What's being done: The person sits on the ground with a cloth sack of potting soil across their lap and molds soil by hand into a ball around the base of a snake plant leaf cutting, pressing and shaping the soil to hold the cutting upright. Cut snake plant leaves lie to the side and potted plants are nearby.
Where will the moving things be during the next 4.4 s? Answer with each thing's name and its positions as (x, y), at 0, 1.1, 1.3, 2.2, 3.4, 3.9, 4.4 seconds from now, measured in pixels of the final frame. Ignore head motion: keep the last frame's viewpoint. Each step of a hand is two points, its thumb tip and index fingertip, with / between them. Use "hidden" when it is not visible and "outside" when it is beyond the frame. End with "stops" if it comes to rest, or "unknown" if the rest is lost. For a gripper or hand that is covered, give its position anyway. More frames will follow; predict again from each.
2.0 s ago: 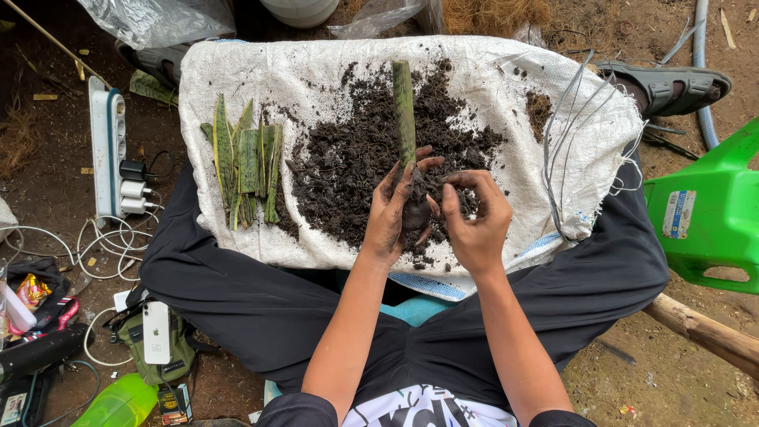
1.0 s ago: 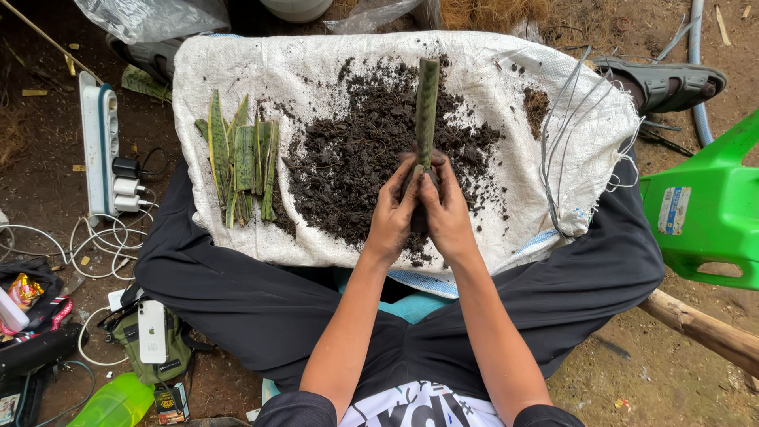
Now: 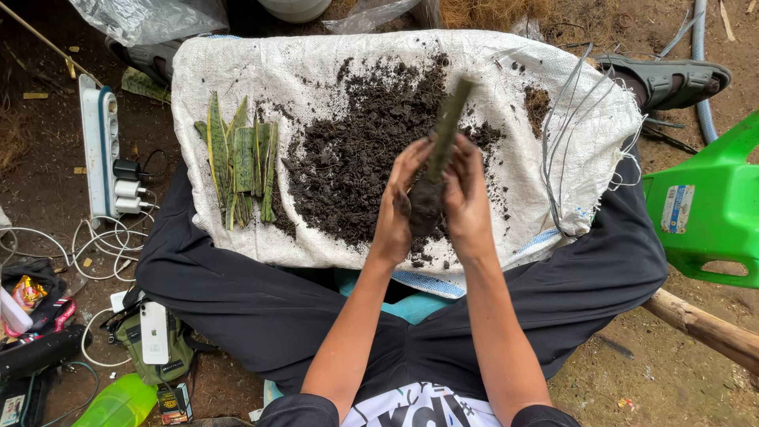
snake plant cutting with soil ball: (439, 160) (482, 179) (484, 180) (470, 177) (457, 257) (476, 192) (498, 229)
left hand: (407, 194)/(424, 149) (365, 186)/(410, 164) (368, 183)/(410, 163) (373, 178)/(426, 168) (399, 181)/(453, 190) (373, 174)/(417, 166) (402, 180)/(452, 187)
right hand: (438, 171)/(452, 136) (458, 205)/(453, 210) (448, 181)/(449, 198) (441, 203)/(429, 207) (407, 274)/(420, 269) (433, 208)/(427, 196) (443, 223)/(443, 251)

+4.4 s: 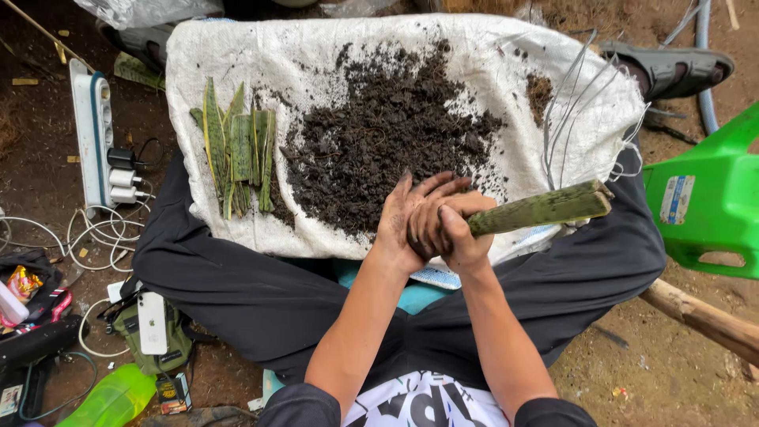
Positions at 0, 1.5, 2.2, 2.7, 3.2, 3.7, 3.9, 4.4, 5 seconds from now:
snake plant cutting with soil ball: (498, 219) (496, 206) (434, 136) (368, 132) (360, 137) (361, 139) (361, 139) (372, 143) (387, 140)
left hand: (402, 170)/(452, 177) (407, 172)/(456, 168) (398, 156)/(443, 146) (359, 158)/(375, 141) (353, 159)/(391, 145) (357, 164)/(389, 150) (360, 166)/(391, 150) (363, 171)/(392, 155) (379, 160)/(410, 144)
right hand: (443, 213)/(443, 241) (443, 241)/(445, 230) (481, 159)/(434, 123) (401, 188)/(409, 167) (426, 174)/(429, 172) (417, 184)/(419, 176) (428, 177)/(430, 175) (410, 191)/(416, 182) (415, 171)/(422, 143)

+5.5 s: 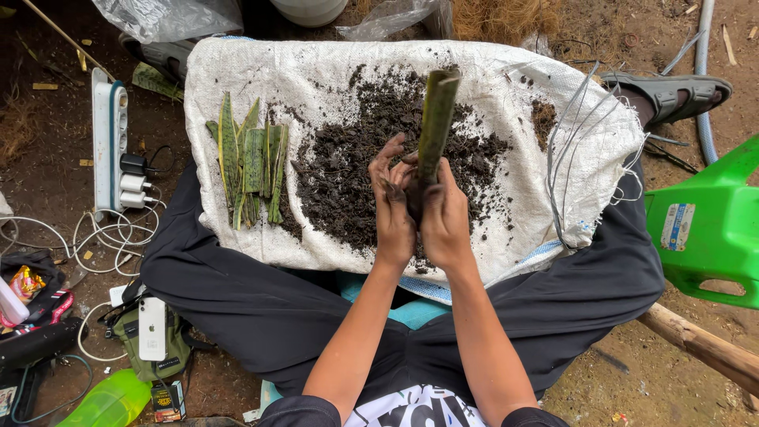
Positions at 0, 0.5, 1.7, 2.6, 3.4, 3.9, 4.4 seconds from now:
snake plant cutting with soil ball: (429, 157) (445, 172) (462, 156) (461, 131) outside (481, 176) (493, 104)
left hand: (388, 181)/(396, 143) (351, 172)/(409, 153) (430, 176)/(445, 159) (422, 151)/(439, 134) (484, 56)/(496, 20) (431, 179)/(461, 179) (428, 129)/(459, 117)
right hand: (424, 178)/(411, 159) (414, 203)/(416, 187) (453, 175)/(441, 157) (445, 147)/(436, 134) outside/(510, 4) (472, 176)/(457, 173) (509, 106)/(483, 102)

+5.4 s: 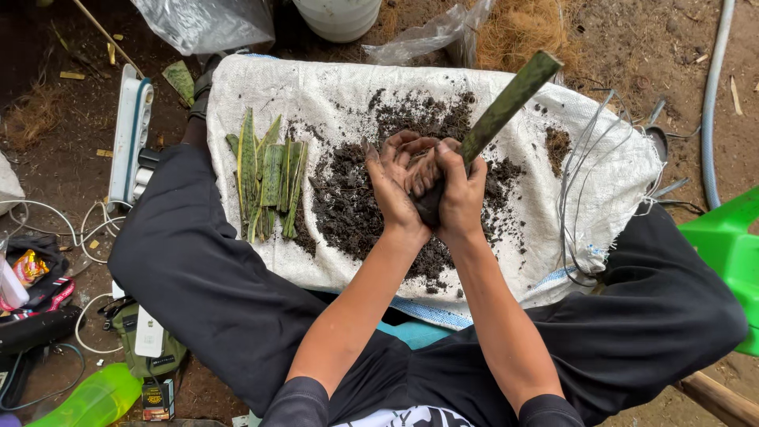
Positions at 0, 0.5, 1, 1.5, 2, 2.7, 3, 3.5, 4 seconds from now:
snake plant cutting with soil ball: (474, 142) (528, 211) (492, 176) (490, 167) (491, 129) (520, 130) (519, 130) (527, 129) (514, 131)
left hand: (363, 141)/(411, 135) (416, 148)/(471, 151) (396, 163)/(442, 160) (390, 156)/(447, 151) (405, 161)/(420, 147) (453, 187)/(448, 182) (449, 185)/(437, 180) (450, 188)/(445, 184) (436, 170)/(418, 154)
right hand: (442, 141)/(438, 158) (465, 222)/(465, 209) (457, 172)/(455, 199) (459, 187)/(458, 186) (509, 135)/(464, 143) (520, 133)/(486, 134) (520, 133)/(486, 133) (523, 131)/(493, 131) (507, 136)/(481, 142)

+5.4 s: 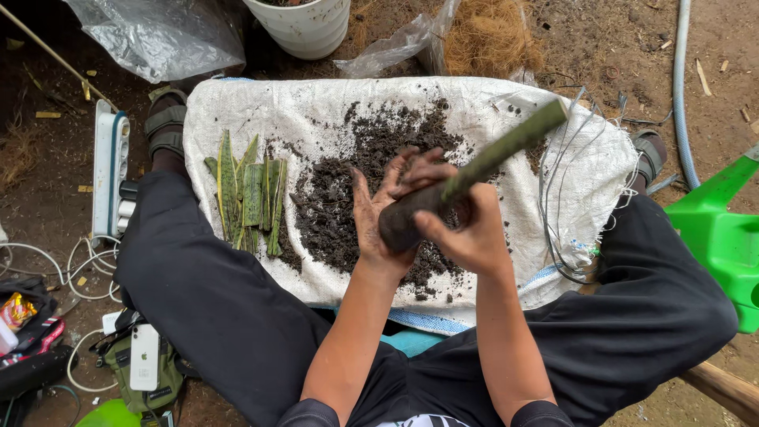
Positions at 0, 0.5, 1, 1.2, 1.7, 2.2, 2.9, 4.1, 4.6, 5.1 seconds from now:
snake plant cutting with soil ball: (458, 184) (454, 183) (468, 212) (461, 214) (448, 174) (470, 211) (478, 192) (470, 166) (454, 174) (485, 184)
left hand: (349, 172)/(415, 156) (363, 187)/(404, 174) (383, 169)/(421, 161) (394, 181)/(414, 173) (355, 169)/(409, 150) (381, 177)/(432, 175) (368, 177)/(416, 160) (373, 182)/(408, 153) (362, 172)/(414, 147) (399, 175)/(443, 161)
right hand: (418, 216)/(418, 190) (413, 182)/(413, 204) (409, 237)/(419, 231) (411, 211)/(430, 231) (408, 203)/(406, 193) (428, 216)/(434, 225) (435, 175)/(427, 188) (442, 169)/(438, 165) (408, 187)/(419, 175) (448, 169)/(447, 190)

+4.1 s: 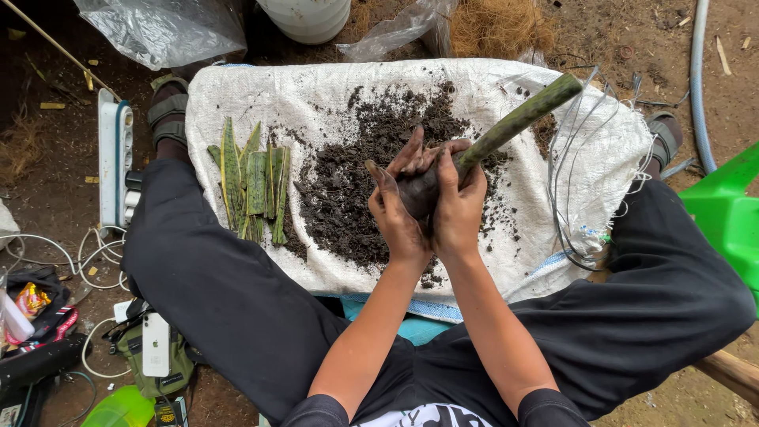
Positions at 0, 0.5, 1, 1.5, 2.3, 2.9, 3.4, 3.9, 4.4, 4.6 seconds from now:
snake plant cutting with soil ball: (477, 152) (460, 160) (492, 170) (456, 133) (529, 206) (435, 103) (403, 133) (437, 163) (411, 131) (411, 95)
left hand: (378, 169)/(414, 139) (367, 159)/(419, 133) (404, 161)/(449, 147) (379, 157)/(414, 136) (441, 172)/(474, 174) (381, 151)/(414, 123) (335, 159)/(372, 138) (365, 158)/(414, 145) (389, 151)/(423, 148) (406, 127)/(418, 111)
right hand: (448, 155)/(444, 151) (413, 173)/(424, 161) (454, 155)/(453, 177) (418, 139)/(421, 156) (496, 175)/(484, 184) (405, 114)/(417, 137) (380, 154)/(377, 130) (400, 159)/(406, 182) (444, 138)/(437, 123) (447, 154)/(454, 119)

